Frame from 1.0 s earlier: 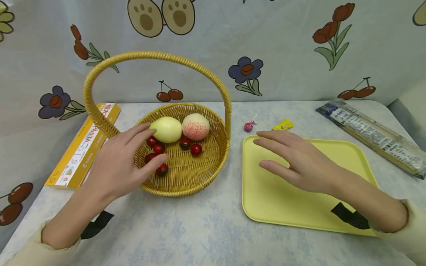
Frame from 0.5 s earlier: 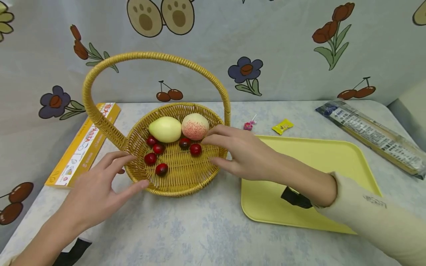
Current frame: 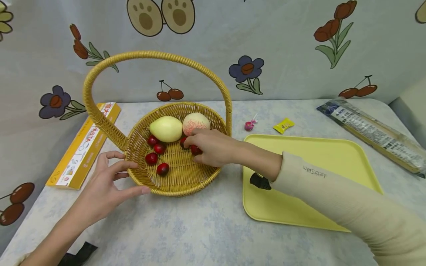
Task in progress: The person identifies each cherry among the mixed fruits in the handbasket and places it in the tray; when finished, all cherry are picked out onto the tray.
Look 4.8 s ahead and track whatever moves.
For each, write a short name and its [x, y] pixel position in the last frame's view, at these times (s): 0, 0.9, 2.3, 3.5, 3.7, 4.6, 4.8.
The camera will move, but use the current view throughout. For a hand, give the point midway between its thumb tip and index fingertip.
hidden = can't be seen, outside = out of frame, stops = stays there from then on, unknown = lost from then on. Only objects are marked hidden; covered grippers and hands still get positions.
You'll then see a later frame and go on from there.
red cherry: [196, 150] [192, 152] [276, 153] [278, 167] stops
right hand: [191, 154] [191, 158] [275, 156] [272, 162] [255, 160] [164, 173] [161, 173]

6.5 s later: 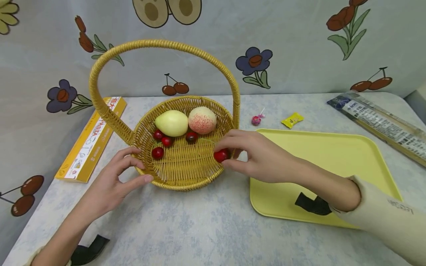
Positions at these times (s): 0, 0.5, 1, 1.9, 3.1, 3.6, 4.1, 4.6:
red cherry: [221, 155] [266, 163] [307, 159] [307, 163] hidden [309, 160] stops
dark red cherry: [192, 137] [192, 137] [192, 137] [192, 137] [192, 137] [192, 137] [191, 139] [192, 149]
right hand: [221, 161] [268, 169] [307, 165] [308, 166] [259, 158] [198, 146] [187, 146] [191, 153]

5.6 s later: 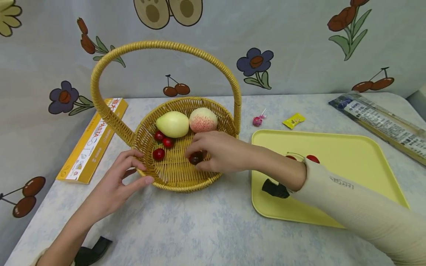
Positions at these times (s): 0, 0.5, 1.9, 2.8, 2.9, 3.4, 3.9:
dark red cherry: [196, 157] [220, 155] [325, 162] stops
right hand: [194, 165] [220, 161] [327, 165] [316, 162] [307, 161] [243, 150] [176, 154]

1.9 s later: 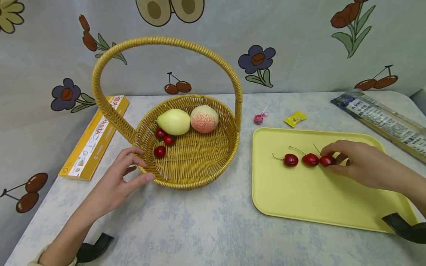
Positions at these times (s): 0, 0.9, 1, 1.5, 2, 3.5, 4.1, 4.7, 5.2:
red cherry: [160, 151] [160, 151] [160, 151] [160, 151] [160, 151] [157, 161] [172, 161] [185, 157] [221, 151]
right hand: [329, 164] [317, 160] [308, 159] [244, 148] [176, 152] [160, 164] [173, 167] [181, 162] [219, 155]

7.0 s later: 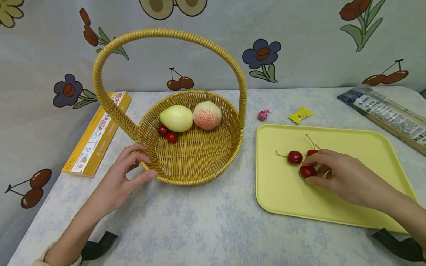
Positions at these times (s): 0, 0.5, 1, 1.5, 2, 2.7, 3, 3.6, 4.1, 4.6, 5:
red cherry: [162, 130] [162, 130] [162, 130] [162, 130] [162, 130] [160, 132] [162, 135] [166, 138] [162, 136] [162, 131] [169, 131]
right hand: [308, 176] [313, 170] [290, 165] [218, 146] [164, 130] [156, 140] [159, 145] [166, 145] [162, 141] [157, 136] [164, 139]

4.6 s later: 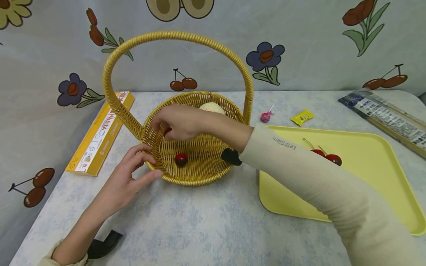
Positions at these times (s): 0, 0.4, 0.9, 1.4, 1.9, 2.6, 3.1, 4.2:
red cherry: [168, 132] [175, 132] [189, 137] [222, 143] [290, 147] [353, 161] [350, 164] hidden
right hand: [163, 136] [170, 139] [185, 144] [217, 151] [287, 156] [352, 159] [351, 162] [287, 159]

